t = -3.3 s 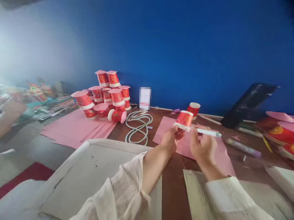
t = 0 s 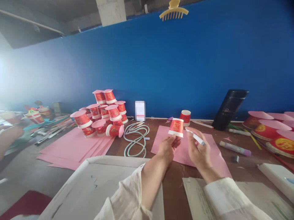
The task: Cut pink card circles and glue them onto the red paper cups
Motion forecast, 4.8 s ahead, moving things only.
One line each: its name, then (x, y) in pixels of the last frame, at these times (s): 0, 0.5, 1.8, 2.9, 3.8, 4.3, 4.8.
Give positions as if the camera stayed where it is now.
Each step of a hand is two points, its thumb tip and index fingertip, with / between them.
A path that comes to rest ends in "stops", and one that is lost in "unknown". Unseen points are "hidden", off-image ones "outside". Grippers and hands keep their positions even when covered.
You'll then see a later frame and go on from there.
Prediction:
right hand: (189, 134)/(187, 128) (183, 135)/(181, 134) (187, 135)/(185, 133) (183, 135)/(182, 134) (184, 135)/(183, 133) (182, 135)/(181, 134) (185, 132)/(188, 130)

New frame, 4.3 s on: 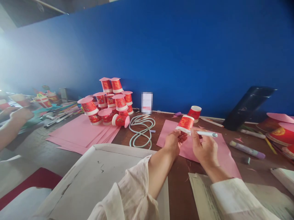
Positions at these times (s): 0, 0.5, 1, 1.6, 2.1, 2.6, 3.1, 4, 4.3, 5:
red paper cup: (186, 124) (190, 123) (196, 125) (186, 122) (186, 123) (186, 123) (187, 123) stops
left hand: (180, 130)/(182, 129) (181, 129)/(183, 129) (195, 133)/(195, 134) (188, 130)/(187, 131) (187, 129)/(186, 132) (186, 129)/(186, 131) (185, 129)/(185, 130) (184, 130)/(185, 129) (185, 131)/(186, 131) (182, 130)/(185, 129)
right hand: (193, 131)/(191, 130) (196, 128)/(198, 126) (198, 128)/(200, 127) (192, 132)/(190, 128) (193, 131)/(191, 129) (194, 131)/(191, 129) (198, 130)/(195, 128) (195, 131)/(194, 130) stops

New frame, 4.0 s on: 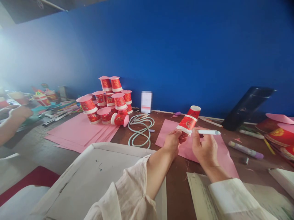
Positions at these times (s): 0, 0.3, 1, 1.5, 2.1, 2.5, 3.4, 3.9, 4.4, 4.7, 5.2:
red paper cup: (187, 124) (188, 125) (187, 125) (187, 125) (187, 124) (187, 124) (186, 124) (191, 123) (195, 126) (185, 125) (186, 124)
left hand: (182, 130)/(184, 129) (184, 130)/(185, 130) (181, 130)/(184, 129) (182, 130)/(184, 129) (183, 129)/(184, 130) (183, 129)/(184, 130) (180, 129)/(182, 130) (182, 129)/(185, 129) (192, 134)/(193, 135) (185, 131)/(185, 133) (187, 130)/(185, 133)
right hand: (194, 131)/(193, 129) (193, 130)/(192, 130) (193, 131)/(192, 130) (194, 130)/(193, 128) (192, 131)/(191, 130) (192, 131)/(191, 130) (193, 131)/(192, 129) (202, 127)/(202, 126) unknown

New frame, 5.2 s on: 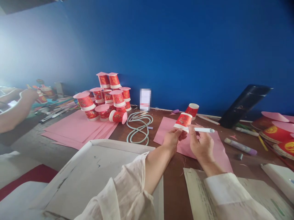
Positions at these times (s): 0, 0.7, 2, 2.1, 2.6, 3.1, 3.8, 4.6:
left hand: (184, 127)/(183, 130) (184, 126)/(183, 131) (181, 127)/(182, 129) (182, 128)/(182, 129) (180, 127)/(182, 128) (178, 127)/(180, 127) stops

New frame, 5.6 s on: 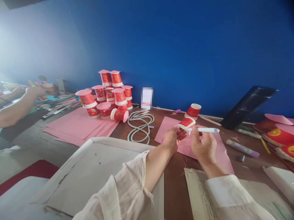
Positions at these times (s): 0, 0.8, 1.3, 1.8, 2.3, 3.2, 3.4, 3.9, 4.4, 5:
red paper cup: (186, 124) (188, 124) (187, 124) (185, 120) (185, 119) (184, 120) (184, 120) (185, 121) (181, 117) (186, 117)
white marker pen: (206, 130) (206, 130) (207, 131) (211, 131) (206, 131) (206, 130) (206, 133) (201, 132) (209, 133) (210, 135)
left hand: (179, 126)/(182, 126) (186, 126)/(184, 128) (184, 127)/(183, 127) (182, 126)/(183, 125) (183, 126)/(184, 126) (184, 126)/(184, 126) (185, 126)/(184, 127) (186, 128)/(184, 130) (179, 125)/(179, 124) (181, 126)/(181, 125)
right hand: (193, 128)/(191, 128) (193, 128)/(191, 128) (193, 128)/(191, 127) (198, 127)/(195, 126) (194, 128)/(192, 126) (193, 128)/(192, 127) (193, 128)/(190, 126) (190, 128)/(188, 127) (200, 127)/(198, 123) (195, 127)/(197, 126)

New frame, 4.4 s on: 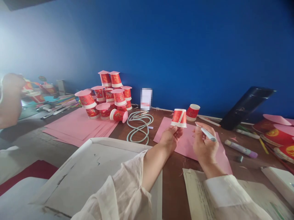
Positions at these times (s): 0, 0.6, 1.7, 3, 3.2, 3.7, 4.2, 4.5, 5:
red paper cup: (179, 118) (184, 117) (187, 117) (180, 118) (180, 118) (182, 118) (180, 118) stops
white marker pen: (207, 133) (208, 136) (207, 133) (199, 134) (198, 135) (197, 135) (200, 134) (203, 135) (202, 135)
left hand: (178, 126)/(178, 125) (179, 126)/(179, 126) (181, 125)/(182, 125) (186, 127)/(185, 129) (185, 128)/(184, 133) (186, 130)/(187, 135) (186, 127)/(185, 131) (181, 126)/(181, 126) (183, 125)/(182, 127)
right hand: (198, 127)/(196, 124) (194, 127)/(195, 127) (198, 127)/(198, 126) (188, 130)/(186, 126) (188, 130)/(185, 126) (187, 131)/(184, 127) (189, 129)/(186, 126) stops

